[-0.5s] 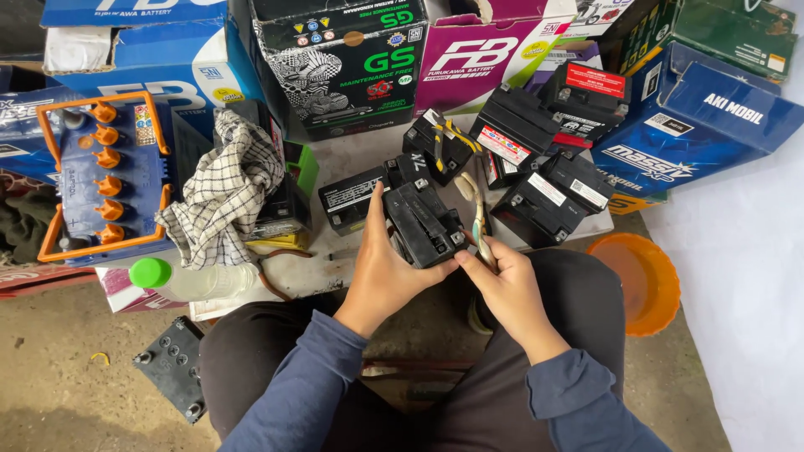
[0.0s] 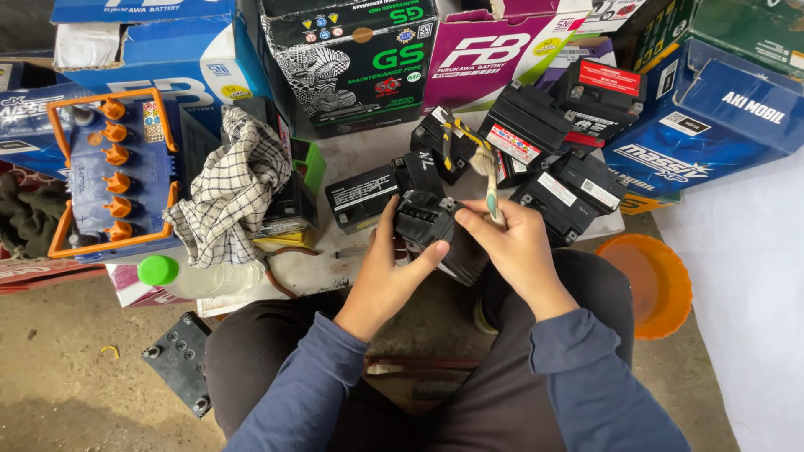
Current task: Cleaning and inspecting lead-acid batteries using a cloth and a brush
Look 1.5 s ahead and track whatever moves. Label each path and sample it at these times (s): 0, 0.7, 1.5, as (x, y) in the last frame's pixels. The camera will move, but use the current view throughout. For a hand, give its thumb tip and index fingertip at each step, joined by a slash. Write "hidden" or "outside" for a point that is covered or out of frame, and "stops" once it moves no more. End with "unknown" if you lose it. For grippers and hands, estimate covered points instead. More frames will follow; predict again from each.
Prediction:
white and green toothbrush: (491, 192) (482, 225) (480, 283)
left hand: (448, 239)/(393, 194) (436, 272)/(441, 191) (451, 273)/(408, 222)
right hand: (460, 216)/(463, 208) (472, 211)/(471, 209) (485, 330)/(484, 293)

